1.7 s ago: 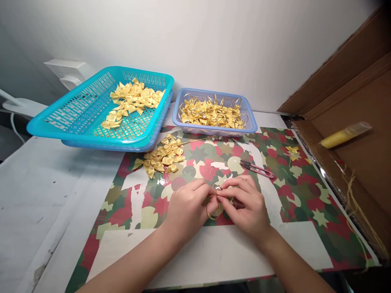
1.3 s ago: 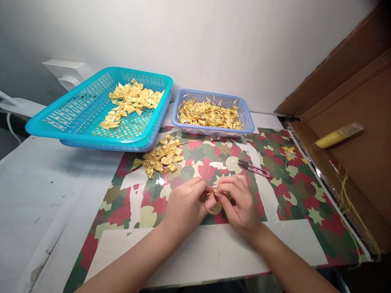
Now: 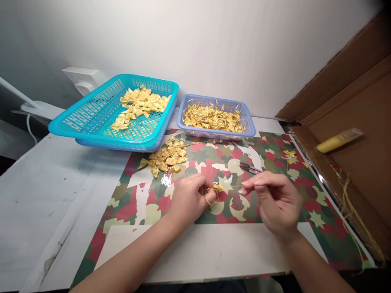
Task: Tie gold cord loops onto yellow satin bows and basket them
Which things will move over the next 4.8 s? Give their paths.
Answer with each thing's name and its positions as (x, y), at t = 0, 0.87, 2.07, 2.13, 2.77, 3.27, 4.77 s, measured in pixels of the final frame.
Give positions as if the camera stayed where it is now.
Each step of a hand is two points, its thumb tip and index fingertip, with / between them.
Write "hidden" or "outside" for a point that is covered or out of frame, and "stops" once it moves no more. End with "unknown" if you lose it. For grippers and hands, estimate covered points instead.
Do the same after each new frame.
yellow satin bow with small bell: (217, 188) (218, 182) (222, 187) (221, 188) (222, 193) (223, 199) (223, 182)
needle threaded with gold cord: (235, 186) (232, 185) (237, 187) (241, 186) (255, 151) (257, 138) (232, 148)
left hand: (206, 192)/(210, 195) (215, 185)/(209, 189) (218, 191)/(213, 195) (218, 193)/(214, 195) (214, 196)/(215, 201) (216, 203)/(213, 205) (204, 131)/(205, 151)
right hand: (256, 183)/(254, 186) (246, 175)/(246, 181) (249, 166)/(249, 171) (252, 164)/(252, 169) (285, 109)/(287, 118) (276, 100)/(273, 104) (243, 140)/(243, 145)

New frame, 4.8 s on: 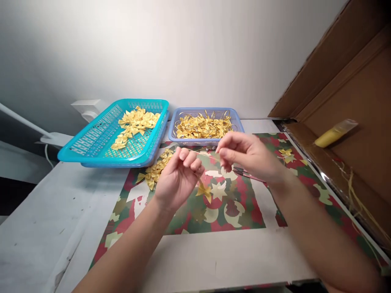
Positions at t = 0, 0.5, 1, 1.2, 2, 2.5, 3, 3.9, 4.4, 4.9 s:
yellow satin bow with small bell: (204, 191) (198, 188) (193, 185) (191, 184) (192, 190) (199, 187) (203, 184) (197, 193) (200, 186) (202, 183)
needle threaded with gold cord: (211, 158) (196, 171) (185, 176) (185, 173) (189, 178) (197, 178) (215, 166) (213, 165) (210, 159) (209, 164)
left hand: (185, 144)/(188, 163) (203, 176)/(211, 188) (186, 170)/(193, 178) (184, 172)/(193, 177) (192, 179)/(201, 190) (202, 190)/(210, 185) (195, 184)/(207, 180) (199, 184)/(193, 193) (200, 186)/(198, 189) (199, 186)/(200, 188)
right hand: (217, 150)/(219, 154) (191, 167)/(193, 170) (196, 173)/(186, 179) (193, 172)/(184, 175) (194, 176)/(191, 180) (204, 177)/(202, 183) (229, 158)/(234, 161) (212, 165)/(218, 165) (210, 157)/(217, 158) (216, 150)/(223, 152)

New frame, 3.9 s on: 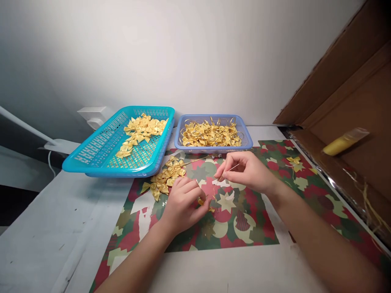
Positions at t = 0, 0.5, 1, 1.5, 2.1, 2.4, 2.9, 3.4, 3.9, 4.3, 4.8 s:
yellow satin bow with small bell: (206, 205) (209, 197) (210, 193) (210, 194) (211, 195) (207, 195) stops
needle threaded with gold cord: (223, 175) (221, 169) (218, 173) (219, 172) (217, 167) (211, 166) (208, 170) (208, 170) (207, 168) (206, 172) (206, 173)
left hand: (208, 195)/(201, 204) (209, 196)/(206, 200) (207, 197)/(208, 199) (205, 183)/(206, 184) (222, 165)/(221, 171) (217, 155)/(215, 164) (216, 157)/(214, 164) (213, 156)/(212, 163) (204, 147)/(203, 155) (208, 151)/(206, 159) (206, 148)/(204, 155)
right hand: (223, 177)/(230, 177) (220, 167)/(227, 168) (225, 159)/(232, 161) (226, 158)/(231, 159) (218, 158)/(223, 161) (217, 159)/(219, 167) (208, 174)/(211, 173) (206, 177)/(208, 179) (207, 184)/(208, 188) (208, 183)/(208, 189) (218, 185)/(224, 194)

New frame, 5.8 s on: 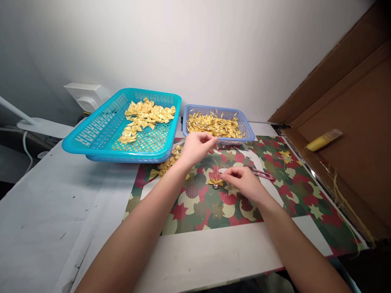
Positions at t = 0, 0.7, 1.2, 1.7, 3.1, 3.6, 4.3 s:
needle threaded with gold cord: (216, 163) (217, 158) (216, 158) (216, 159) (212, 155) stops
left hand: (220, 139)/(216, 146) (225, 136)/(223, 142) (226, 137)/(225, 144) (227, 137)/(225, 144) (218, 129)/(217, 137) (217, 130)/(216, 138) (216, 126)/(214, 133)
right hand: (221, 175)/(225, 184) (217, 170)/(215, 168) (216, 168)/(215, 172) (217, 168)/(215, 171) (216, 177)/(214, 181) (219, 178)/(218, 185) (217, 181)/(217, 186)

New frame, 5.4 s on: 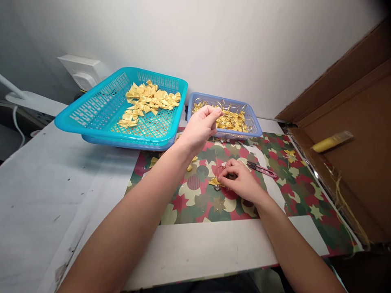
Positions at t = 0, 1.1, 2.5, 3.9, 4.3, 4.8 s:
needle threaded with gold cord: (214, 145) (213, 145) (213, 142) (218, 139) (210, 134) (211, 135)
left hand: (220, 108)/(217, 117) (223, 110)/(217, 120) (220, 103)/(218, 114) (229, 96)/(229, 108) (211, 90)/(211, 101) (217, 94)/(215, 105)

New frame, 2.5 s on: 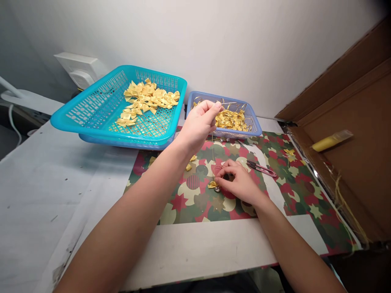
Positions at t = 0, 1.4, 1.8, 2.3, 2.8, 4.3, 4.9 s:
needle threaded with gold cord: (213, 142) (217, 138) (209, 133) (210, 134) (216, 136) stops
pink thread snips: (261, 168) (261, 168) (261, 168) (261, 168) (262, 168) (233, 174) (233, 174)
left hand: (219, 102)/(218, 112) (228, 95)/(229, 106) (210, 88)/(210, 100) (217, 92)/(214, 104) (225, 95)/(225, 106) (227, 94)/(226, 106) (228, 93)/(227, 106)
right hand: (215, 178)/(217, 183) (216, 180)/(215, 185) (220, 180)/(219, 187) (216, 179)/(214, 183) (264, 173)/(266, 169) (237, 174)/(235, 175) (236, 173)/(234, 175)

